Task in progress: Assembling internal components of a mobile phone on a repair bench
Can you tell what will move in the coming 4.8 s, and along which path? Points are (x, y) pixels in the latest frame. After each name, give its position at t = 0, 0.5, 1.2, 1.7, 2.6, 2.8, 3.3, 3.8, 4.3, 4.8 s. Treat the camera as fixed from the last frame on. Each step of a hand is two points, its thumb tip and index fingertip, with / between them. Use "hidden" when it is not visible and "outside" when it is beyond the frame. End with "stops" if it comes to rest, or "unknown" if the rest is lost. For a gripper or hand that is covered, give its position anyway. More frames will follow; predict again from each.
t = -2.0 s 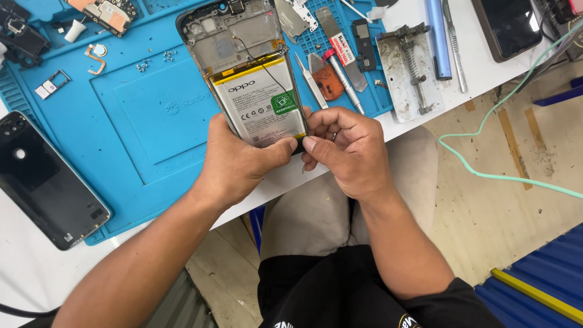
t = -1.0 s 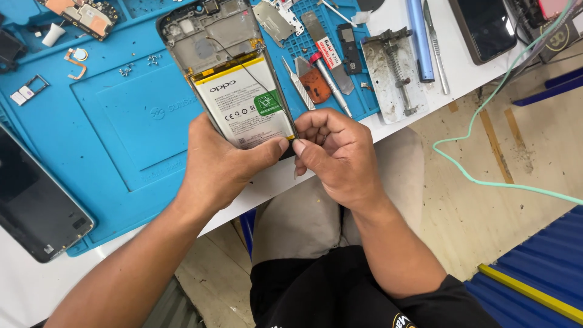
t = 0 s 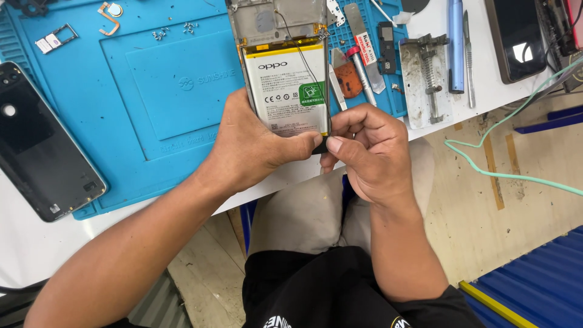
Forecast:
opened Oppo phone frame with battery: (282, 62) (280, 61) (280, 62) (276, 63) (315, 74) (314, 77) (316, 77) (286, 79) (308, 71) (313, 81)
right hand: (331, 142)/(333, 132) (333, 140)/(333, 131) (329, 136)/(330, 132) (329, 136)/(330, 135) (353, 159)/(335, 117) (347, 161)/(334, 115) (351, 160)/(337, 119) (346, 151)/(342, 108) (343, 146)/(347, 109) (350, 146)/(341, 110)

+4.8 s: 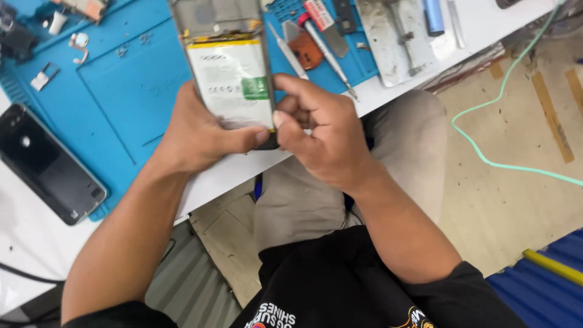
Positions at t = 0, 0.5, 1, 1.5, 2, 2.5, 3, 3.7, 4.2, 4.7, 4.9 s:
opened Oppo phone frame with battery: (226, 59) (221, 58) (223, 58) (218, 58) (219, 58) (212, 55) (215, 57) (211, 59) (210, 60) (220, 62) (223, 63)
left hand: (268, 132)/(265, 91) (255, 127)/(254, 98) (254, 132)/(254, 101) (251, 126)/(253, 95) (255, 125)/(251, 85) (254, 121)/(249, 76) (261, 122)/(250, 87) (260, 122)/(250, 89) (263, 128)/(250, 98) (264, 127)/(253, 96) (264, 126)/(253, 93)
right hand: (275, 117)/(268, 83) (261, 104)/(257, 82) (261, 79)/(260, 44) (253, 55)/(251, 40) (252, 35)/(252, 13) (243, 26)/outside (249, 35)/(252, 25) (241, 30)/(239, 19) (212, 22)/(234, 18) (243, 18)/(242, 30) (252, 17)/(253, 27)

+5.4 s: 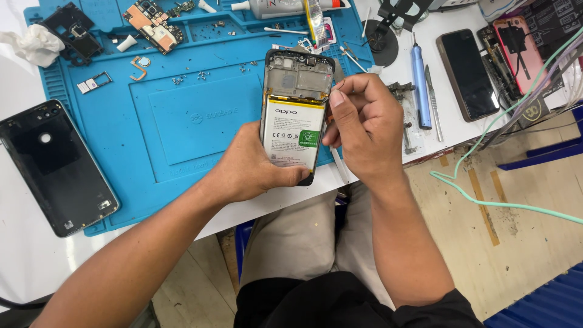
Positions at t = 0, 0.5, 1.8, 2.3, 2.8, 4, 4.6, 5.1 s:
opened Oppo phone frame with battery: (295, 117) (297, 118) (299, 122) (298, 119) (268, 123) (285, 152) (305, 140) (304, 142)
phone motherboard with copper shields: (154, 26) (154, 26) (154, 26) (154, 26) (154, 26) (231, 25) (357, 47) (326, 95)
left hand: (313, 172)/(305, 141) (315, 174)/(308, 141) (316, 177)/(311, 143) (312, 154)/(313, 129) (265, 142)/(300, 115) (288, 165)/(307, 164) (303, 134)/(329, 131) (281, 117)/(332, 133)
right hand: (337, 95)/(332, 96) (331, 115)/(335, 90) (338, 112)/(334, 100) (324, 126)/(329, 99) (304, 51)/(297, 36) (240, 33)/(245, 25) (375, 74)/(380, 61) (351, 104)/(360, 96)

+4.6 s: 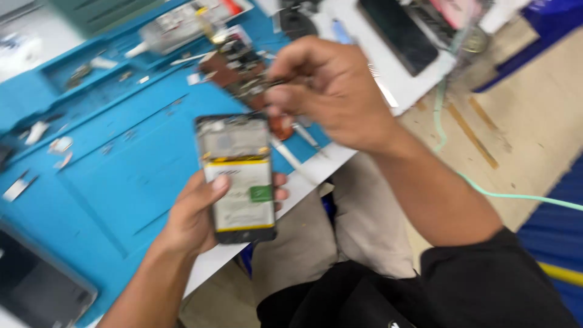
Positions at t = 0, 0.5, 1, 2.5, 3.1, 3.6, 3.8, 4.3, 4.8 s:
opened Oppo phone frame with battery: (237, 179) (234, 182) (233, 186) (236, 185) (237, 188) stops
phone motherboard with copper shields: (241, 75) (238, 127) (244, 141) (241, 146) (245, 146) (251, 136) (250, 140) (244, 149) (245, 154)
left hand: (225, 179)/(263, 154) (193, 174)/(265, 157) (188, 173)/(267, 153) (199, 175)/(268, 161) (202, 177)/(272, 162) (197, 175)/(269, 161) (194, 174)/(270, 158) (195, 174)/(271, 159) (201, 173)/(272, 161)
right hand: (270, 97)/(274, 78) (267, 128)/(273, 116) (270, 139)/(272, 126) (264, 141)/(269, 133) (270, 142)/(273, 136) (275, 136)/(279, 124) (276, 138)/(278, 126) (270, 146)/(272, 136) (270, 150)/(269, 140)

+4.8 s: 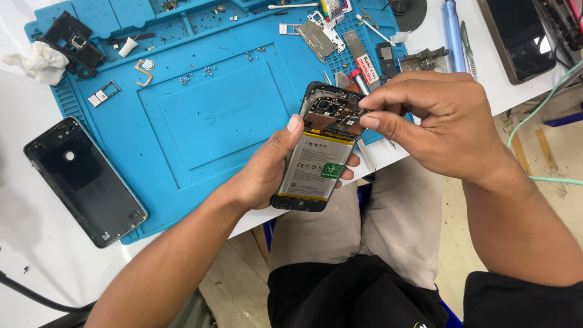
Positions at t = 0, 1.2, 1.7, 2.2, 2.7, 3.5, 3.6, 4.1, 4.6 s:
opened Oppo phone frame with battery: (321, 149) (317, 157) (320, 161) (313, 174) (315, 173) (315, 175) (315, 175) (316, 173) (319, 173)
phone motherboard with copper shields: (335, 114) (346, 107) (365, 106) (346, 137) (344, 136) (344, 139) (344, 140) (342, 141) (339, 142)
left hand: (297, 119)/(356, 130) (304, 120)/(337, 133) (312, 119)/(345, 142) (314, 131)/(347, 161) (314, 133)/(346, 151) (315, 135)/(347, 157) (315, 136)/(348, 158) (326, 150)/(339, 166) (343, 163)/(354, 159)
right hand: (363, 116)/(365, 105) (378, 115)/(374, 94) (400, 112)/(388, 90) (380, 145)/(370, 126) (376, 138)/(367, 128) (380, 137)/(368, 130) (383, 137)/(369, 131) (379, 137)/(369, 131) (371, 142)/(362, 130)

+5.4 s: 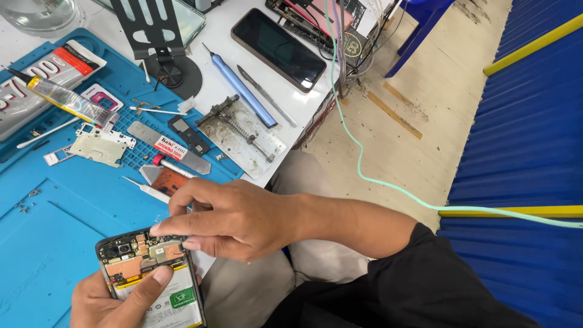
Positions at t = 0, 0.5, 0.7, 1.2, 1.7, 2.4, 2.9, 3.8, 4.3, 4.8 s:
opened Oppo phone frame with battery: (153, 284) (155, 284) (155, 284) (154, 282) (159, 292) (165, 290) (157, 292) (160, 294) (162, 295) (165, 292)
phone motherboard with copper shields: (143, 252) (141, 252) (141, 250) (142, 249) (152, 256) (158, 257) (150, 257) (160, 256) (168, 254) (165, 255)
left hand: (168, 269)/(167, 258) (169, 264)/(167, 242) (167, 263)/(167, 243) (168, 260)/(166, 243) (174, 271)/(181, 258) (179, 271)/(178, 266) (168, 276)/(183, 258) (172, 278)/(184, 262) (175, 280)/(176, 276) (178, 278)/(176, 277)
right hand: (192, 242)/(158, 229) (178, 258)/(154, 222) (182, 256)/(155, 220) (185, 257)/(155, 225) (192, 239)/(158, 237) (196, 240)/(165, 240) (190, 246)/(165, 234) (196, 243)/(174, 241) (202, 235)/(179, 240) (200, 238)/(179, 239)

